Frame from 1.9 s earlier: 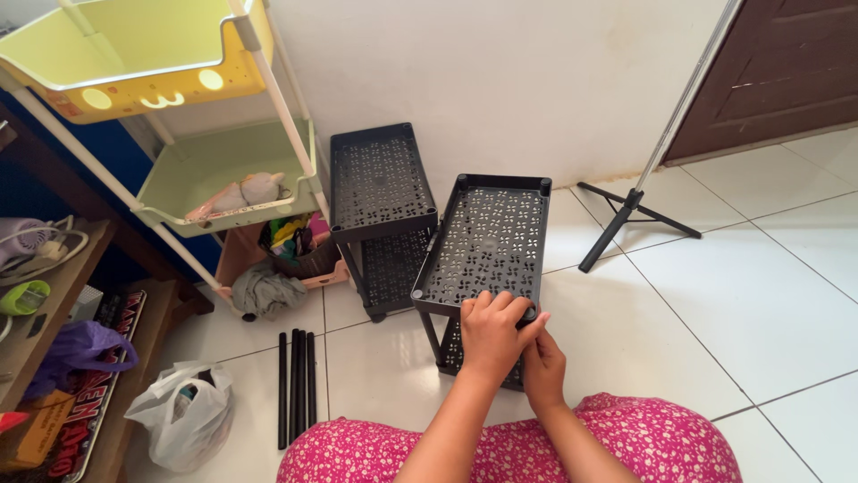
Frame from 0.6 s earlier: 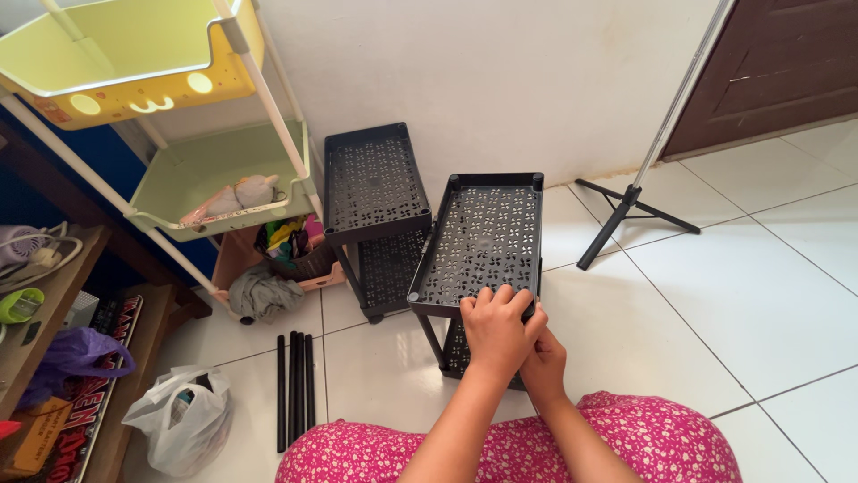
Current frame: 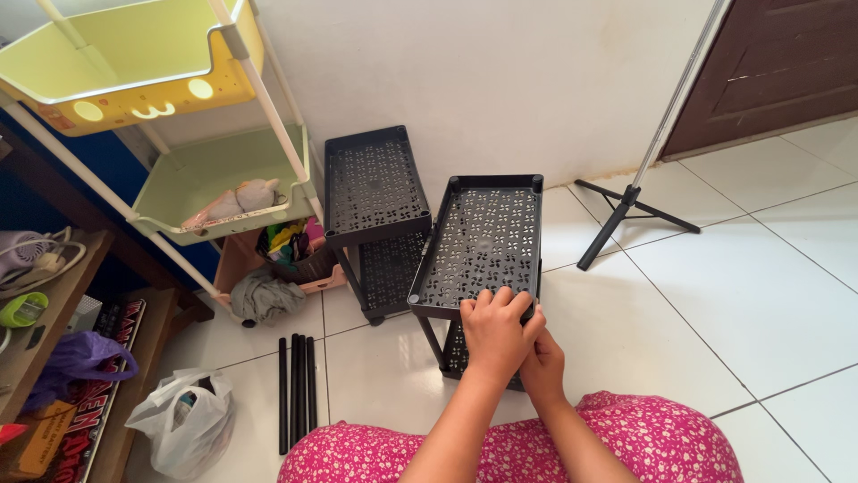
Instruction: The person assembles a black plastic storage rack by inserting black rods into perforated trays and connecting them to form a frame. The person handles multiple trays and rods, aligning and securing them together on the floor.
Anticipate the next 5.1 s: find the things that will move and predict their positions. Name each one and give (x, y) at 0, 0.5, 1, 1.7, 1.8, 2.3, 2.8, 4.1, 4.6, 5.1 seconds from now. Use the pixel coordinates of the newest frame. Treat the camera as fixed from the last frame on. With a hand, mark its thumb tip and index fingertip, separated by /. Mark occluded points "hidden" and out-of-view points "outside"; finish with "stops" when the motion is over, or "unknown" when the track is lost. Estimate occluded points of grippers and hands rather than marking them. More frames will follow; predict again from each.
black two-tray rack frame with side hooks: (480, 263) (480, 263) (479, 263) (484, 259) (485, 259) (489, 260) (492, 261) stops
left hand: (538, 309)/(526, 306) (539, 308)/(526, 305) (538, 308)/(525, 305) (523, 317)/(546, 276) (528, 315)/(548, 270) (532, 314)/(559, 263) (539, 311)/(566, 260) (540, 312)/(563, 272) stops
right hand: (523, 332)/(515, 331) (523, 332)/(516, 330) (522, 332)/(515, 329) (535, 316)/(541, 295) (535, 315)/(539, 292) (540, 313)/(541, 294) (545, 310)/(544, 294) (546, 314)/(555, 293) stops

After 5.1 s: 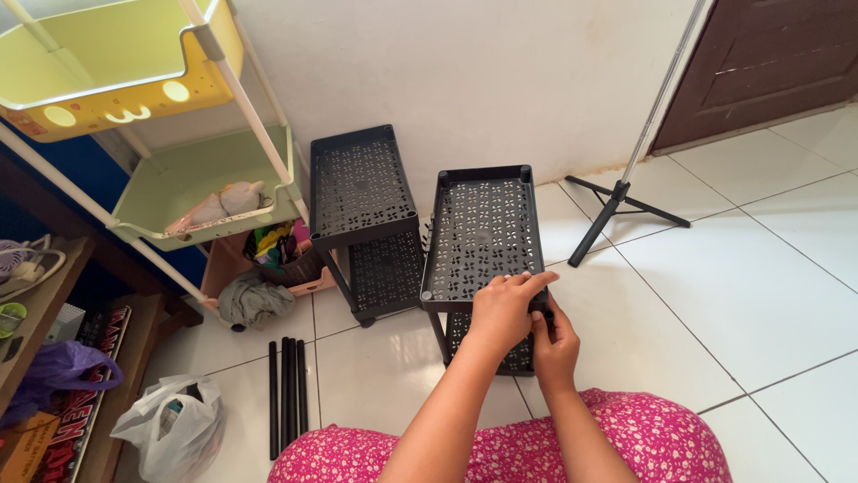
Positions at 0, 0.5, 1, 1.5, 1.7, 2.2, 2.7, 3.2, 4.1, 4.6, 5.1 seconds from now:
black two-tray rack frame with side hooks: (484, 256) (485, 257) (497, 259) (506, 261) (514, 262) (510, 270) (513, 274) (510, 277) (516, 284) (511, 290) (509, 287)
black plastic rod: (438, 335) (438, 335) hidden hidden hidden (475, 316) (500, 316) (497, 324) (516, 327) (505, 334) (502, 331)
left hand: (533, 312)/(552, 272) (530, 310)/(554, 273) (455, 289)/(449, 260) (471, 306)/(471, 292) (485, 298)/(485, 284) (571, 291)/(550, 279) (577, 306)/(563, 299) (585, 313)/(556, 312) (448, 317)/(438, 292) (450, 319)/(447, 301) (442, 340)/(434, 315)
right hand: (538, 314)/(545, 293) (540, 315)/(546, 294) (557, 308)/(554, 293) (585, 303)/(588, 279) (598, 305)/(602, 282) (610, 301)/(610, 277) (588, 290)/(588, 289) (593, 290)/(591, 288) (582, 303)/(586, 313) (569, 324)/(601, 320) (491, 335)/(494, 316)

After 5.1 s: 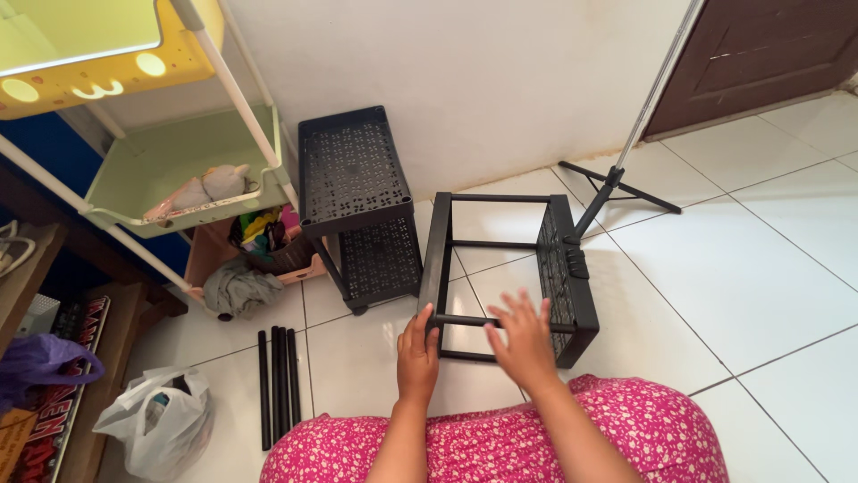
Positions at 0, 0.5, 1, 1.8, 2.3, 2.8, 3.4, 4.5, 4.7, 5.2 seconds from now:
black plastic rod: (499, 323) (505, 326) (510, 327) stops
left hand: (437, 332)/(430, 307) (439, 332)/(430, 309) (439, 325)/(432, 311) (445, 298)/(451, 286) (444, 298)/(450, 285) (444, 297)/(450, 285) (443, 298)/(449, 284) (435, 290)/(424, 271) (434, 288)/(420, 277) (434, 290)/(422, 280)
right hand: (488, 327)/(491, 307) (480, 330)/(481, 311) (474, 333)/(473, 315) (466, 332)/(465, 322) (467, 333)/(462, 322) (468, 337)/(466, 320) (464, 337)/(474, 326) (450, 340)/(451, 320) stops

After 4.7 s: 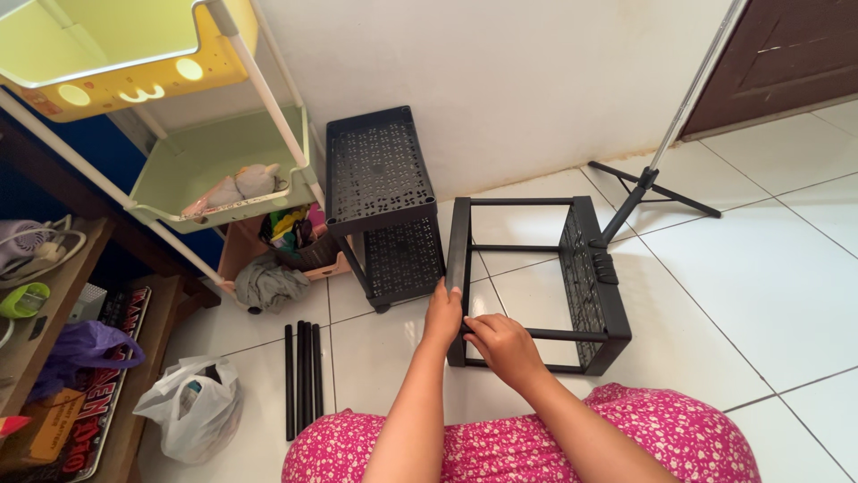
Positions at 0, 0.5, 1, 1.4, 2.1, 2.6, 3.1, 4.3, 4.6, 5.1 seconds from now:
black plastic rod: (535, 334) (535, 333) (536, 334) (539, 334) (539, 334) (535, 333) (525, 325) (446, 331) (423, 305) (331, 309)
left hand: (454, 286)/(441, 275) (454, 288)/(443, 277) (454, 289)/(443, 278) (454, 289)/(442, 277) (452, 289)/(442, 277) (451, 289)/(442, 277) (451, 289)/(441, 278) (441, 290)/(446, 276) (414, 295)/(430, 288) (325, 324)/(315, 323)
right hand: (468, 337)/(468, 319) (464, 337)/(465, 316) (464, 337)/(463, 319) (463, 336)/(462, 320) (459, 339)/(464, 322) (457, 338)/(459, 318) (464, 338)/(451, 316) (455, 351)/(438, 351) (438, 362)/(428, 356) (445, 344)/(427, 318)

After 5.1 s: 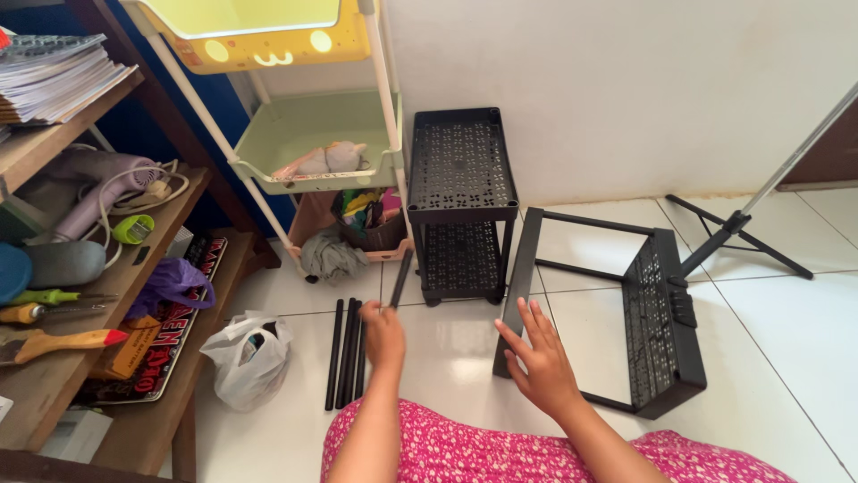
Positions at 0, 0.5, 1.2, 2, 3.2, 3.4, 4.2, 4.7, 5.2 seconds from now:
black two-tray rack frame with side hooks: (599, 309) (599, 309) (599, 309) (604, 308) (612, 296) (613, 295) (616, 303) (617, 303) (629, 308)
black plastic rod: (395, 295) (376, 339) (377, 346) stops
left hand: (386, 308)/(376, 306) (379, 346)/(374, 345) (413, 322)/(413, 313) (523, 367)/(495, 332) (527, 353)/(506, 327) (526, 352)/(506, 324) (523, 350)/(506, 322) (524, 349)/(505, 321) (531, 339)/(510, 314)
right hand: (508, 352)/(497, 323) (515, 360)/(502, 320) (531, 359)/(556, 313) (549, 381)/(542, 377) (524, 365)/(526, 356) (525, 362)/(526, 353) (523, 362)/(526, 362) (523, 361)/(528, 360) (529, 359)/(536, 358)

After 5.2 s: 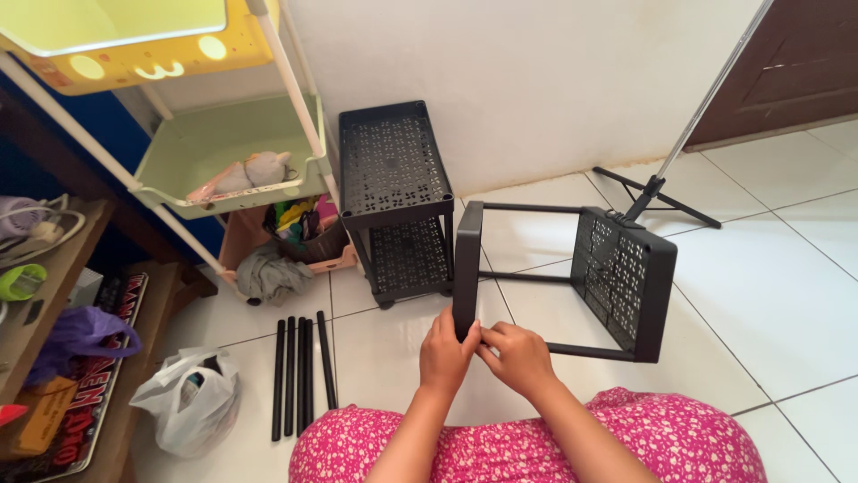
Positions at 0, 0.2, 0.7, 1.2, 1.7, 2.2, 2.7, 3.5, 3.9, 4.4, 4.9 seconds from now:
black two-tray rack frame with side hooks: (560, 279) (563, 287) (556, 307) (546, 293) (550, 288) (551, 288) (548, 288) (551, 287) stops
left hand: (476, 324)/(454, 303) (476, 313)/(454, 303) (461, 300)/(433, 300) (469, 268)/(480, 254) (472, 278)/(487, 266) (470, 274)/(487, 265) (460, 274)/(473, 264) (462, 274)/(475, 268) (467, 281)/(474, 262) (505, 286)/(502, 279) (494, 290)/(494, 272)
right hand: (477, 345)/(484, 342) (475, 341)/(482, 338) (478, 345)/(472, 319) (578, 307)/(584, 292) (614, 289)/(617, 279) (612, 287)/(615, 279) (625, 287)/(621, 279) (623, 293)/(625, 286) (600, 300)/(622, 286) stops

